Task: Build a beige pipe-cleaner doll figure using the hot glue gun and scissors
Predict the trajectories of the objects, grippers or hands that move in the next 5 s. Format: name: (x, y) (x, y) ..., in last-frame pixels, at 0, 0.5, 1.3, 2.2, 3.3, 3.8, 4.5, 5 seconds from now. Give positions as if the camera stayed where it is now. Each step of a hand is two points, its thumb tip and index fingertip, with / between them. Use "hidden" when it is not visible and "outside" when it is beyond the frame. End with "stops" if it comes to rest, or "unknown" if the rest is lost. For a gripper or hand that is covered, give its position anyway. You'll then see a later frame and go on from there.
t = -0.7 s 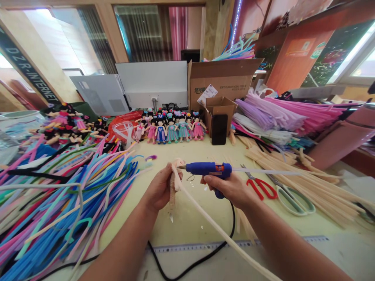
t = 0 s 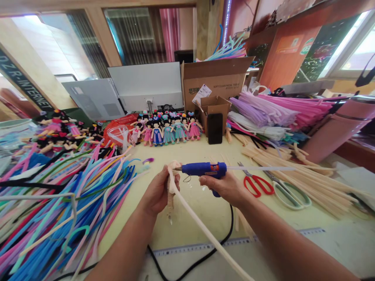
beige pipe-cleaner doll figure: (172, 180) (172, 179) (171, 179) (168, 179) (168, 179) (169, 179) (165, 176) (169, 177)
left hand: (171, 162)/(179, 167) (171, 161)/(178, 168) (172, 161)/(177, 169) (171, 165)/(170, 175) (172, 164)/(170, 176) (172, 164)/(171, 176) (167, 162)/(167, 173) unknown
right hand: (196, 179)/(201, 181) (197, 178)/(199, 180) (196, 179)/(202, 178) (202, 173)/(207, 180) (200, 174)/(208, 179) (201, 174)/(209, 179) (203, 174)/(207, 173) (193, 191)/(200, 198)

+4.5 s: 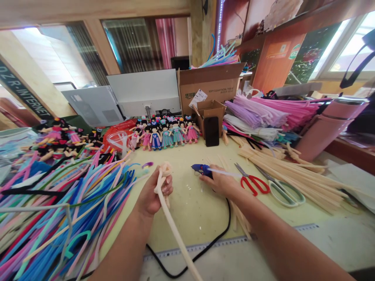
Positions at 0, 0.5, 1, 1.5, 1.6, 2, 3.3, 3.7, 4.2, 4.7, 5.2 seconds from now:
beige pipe-cleaner doll figure: (163, 179) (168, 180) (172, 181) (172, 183) (172, 183) (172, 183) (176, 187) (177, 186) (178, 181) stops
right hand: (201, 176)/(205, 175) (191, 192)/(198, 199) (188, 190)/(190, 194) (189, 184)/(193, 192) (190, 183)/(194, 191) (190, 182)/(195, 190) (191, 180)/(197, 188) (192, 180)/(197, 186) (192, 178)/(199, 186) (190, 180)/(198, 188) (189, 182)/(196, 191)

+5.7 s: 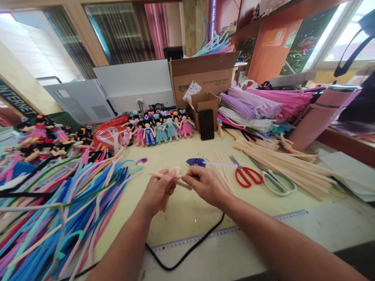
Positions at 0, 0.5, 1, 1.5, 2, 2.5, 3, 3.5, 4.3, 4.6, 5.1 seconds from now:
beige pipe-cleaner doll figure: (174, 178) (176, 175) (176, 177) (175, 179) (175, 179) (176, 175) (176, 174) (177, 174) (165, 174) (152, 172) (153, 175)
left hand: (178, 170)/(175, 182) (178, 174)/(169, 175) (177, 169)/(172, 175) (177, 172)/(170, 177) (175, 170)/(172, 177) (177, 172)/(171, 170) (178, 178)/(172, 169) (178, 177)/(171, 170) (170, 169)/(160, 166) (155, 164)/(148, 162) (150, 164)/(150, 166)
right hand: (182, 177)/(190, 185) (183, 175)/(191, 183) (181, 179)/(189, 185) (180, 180)/(188, 187) (180, 179)/(188, 187) (180, 178)/(188, 185) (183, 177)/(191, 186) (183, 178)/(191, 185) (181, 183)/(185, 191) (201, 183)/(214, 185) (194, 175)/(193, 169)

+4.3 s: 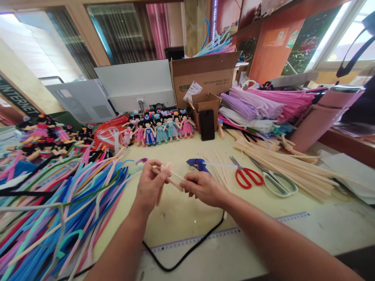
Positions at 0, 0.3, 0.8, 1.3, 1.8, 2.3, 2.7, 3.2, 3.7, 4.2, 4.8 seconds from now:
beige pipe-cleaner doll figure: (165, 174) (152, 172) (153, 175) (155, 175) (162, 178) stops
left hand: (170, 170)/(160, 166) (154, 164)/(148, 162) (150, 164)/(150, 166) (155, 165)/(155, 172) (162, 167)/(161, 172) (163, 168)/(161, 173) (163, 168)/(161, 174) (164, 168)/(161, 174) (161, 170)/(162, 176) stops
right hand: (181, 183)/(185, 192) (201, 183)/(214, 185) (194, 175)/(193, 169) (196, 167)/(194, 167) (188, 177)/(190, 181) (188, 175)/(191, 180) (188, 175)/(192, 180) (188, 175)/(192, 180) (188, 175)/(191, 179) (187, 176)/(187, 178) (189, 173)/(189, 175)

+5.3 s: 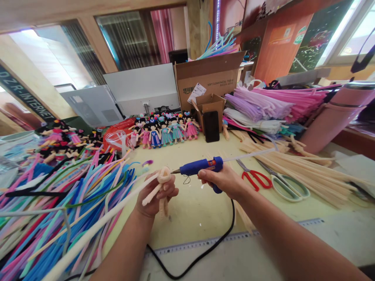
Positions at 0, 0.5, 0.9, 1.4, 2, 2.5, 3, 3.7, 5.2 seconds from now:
beige pipe-cleaner doll figure: (163, 183) (164, 183) (164, 183) (164, 184) (163, 184) (165, 185) (166, 181) (166, 180) (177, 184)
left hand: (166, 171)/(164, 181) (166, 172)/(163, 181) (166, 172)/(165, 180) (165, 172)/(167, 178) (166, 173)/(166, 180) (168, 173)/(168, 180) (168, 172)/(163, 175) (169, 171)/(162, 176) (178, 188)/(177, 179)
right hand: (195, 173)/(202, 180) (195, 174)/(201, 180) (194, 174)/(202, 179) (194, 174)/(201, 179) (194, 174)/(202, 179) (197, 166)/(201, 173) (199, 172)/(201, 173) (191, 193)/(199, 204) (189, 182)/(192, 187)

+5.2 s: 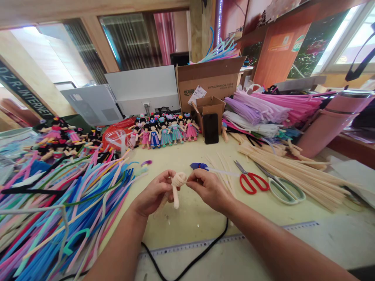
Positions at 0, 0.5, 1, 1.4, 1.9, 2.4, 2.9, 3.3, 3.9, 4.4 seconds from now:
beige pipe-cleaner doll figure: (176, 184) (177, 181) (180, 178) (179, 178) stops
left hand: (177, 188)/(176, 180) (184, 184)/(178, 178) (184, 176)/(182, 181) (180, 171)/(179, 183) (181, 171)/(179, 181) (181, 172)/(179, 183) (183, 173)/(179, 183) (181, 174)/(178, 182) (180, 175)/(179, 183) (179, 172)/(180, 187)

